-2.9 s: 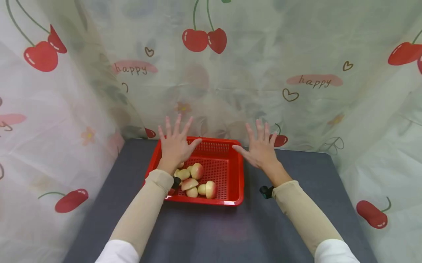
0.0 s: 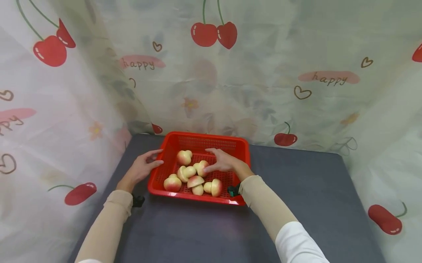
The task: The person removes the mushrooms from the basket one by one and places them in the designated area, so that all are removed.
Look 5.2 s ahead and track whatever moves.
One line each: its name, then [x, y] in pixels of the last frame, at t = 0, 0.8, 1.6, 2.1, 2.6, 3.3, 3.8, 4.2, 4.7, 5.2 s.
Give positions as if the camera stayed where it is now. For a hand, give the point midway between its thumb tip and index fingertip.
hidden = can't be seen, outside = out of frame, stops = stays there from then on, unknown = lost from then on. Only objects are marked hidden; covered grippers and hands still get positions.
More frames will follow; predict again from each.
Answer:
cream toy mushroom with pink cap: [201, 168] [201, 168] [202, 165] [205, 160] [209, 158] [226, 152] [244, 148] [261, 149] [274, 153] [274, 158]
right hand: [205, 158] [200, 165] [202, 161] [204, 157] [209, 157] [226, 152] [245, 148] [260, 148] [274, 152] [276, 155]

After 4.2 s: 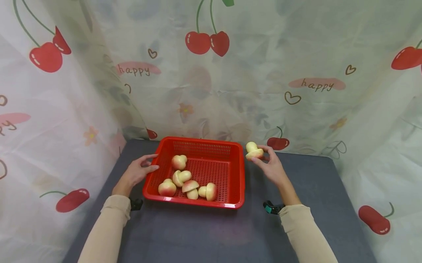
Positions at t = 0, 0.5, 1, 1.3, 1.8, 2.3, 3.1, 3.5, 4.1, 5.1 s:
cream toy mushroom with pink cap: [255, 152] [267, 156] [268, 161] stops
right hand: [253, 151] [267, 155] [269, 159] [269, 160] [269, 159] [271, 159] [265, 157] [256, 155] [242, 155] [208, 164]

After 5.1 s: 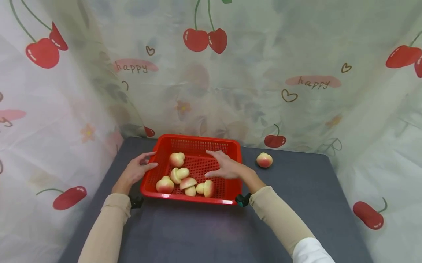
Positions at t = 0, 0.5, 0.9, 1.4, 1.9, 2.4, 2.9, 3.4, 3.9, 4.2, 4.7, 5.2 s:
cream toy mushroom with pink cap: [206, 188] [206, 188] [206, 188] [206, 189] [206, 189] [204, 187] [208, 175] [222, 165] [233, 161] [240, 161] [255, 159] [270, 156]
right hand: [206, 162] [203, 174] [203, 179] [205, 186] [206, 187] [205, 185] [209, 174] [222, 164] [234, 160] [240, 160] [255, 158] [270, 155]

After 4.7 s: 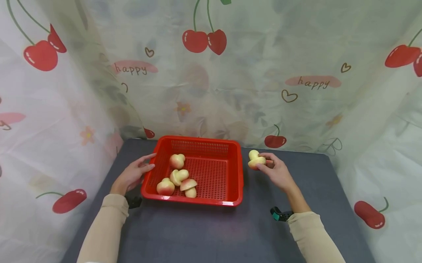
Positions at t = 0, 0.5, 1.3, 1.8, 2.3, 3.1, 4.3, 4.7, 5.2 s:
cream toy mushroom with pink cap: [256, 159] [271, 157] [282, 160] [280, 164] stops
right hand: [256, 158] [270, 155] [281, 157] [279, 160] [280, 158] [280, 156] [239, 157] [224, 159] unknown

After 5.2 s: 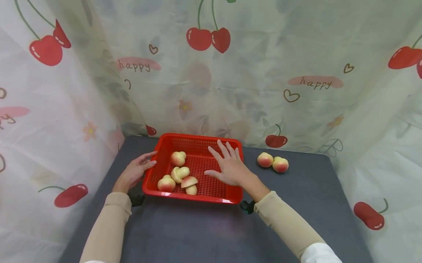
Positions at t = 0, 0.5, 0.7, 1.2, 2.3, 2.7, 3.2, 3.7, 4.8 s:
cream toy mushroom with pink cap: [190, 185] [190, 185] [190, 185] [190, 185] [190, 187] [190, 187] [193, 186] [196, 180] [204, 163]

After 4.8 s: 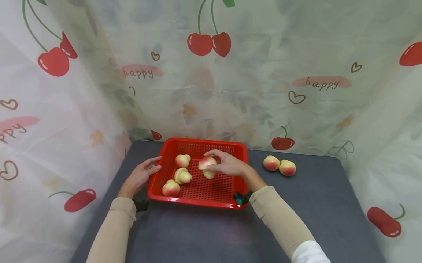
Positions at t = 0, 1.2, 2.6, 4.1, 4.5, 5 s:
cream toy mushroom with pink cap: [208, 167] [247, 162] [297, 167] [303, 170] stops
right hand: [206, 161] [245, 154] [296, 159] [305, 163] stops

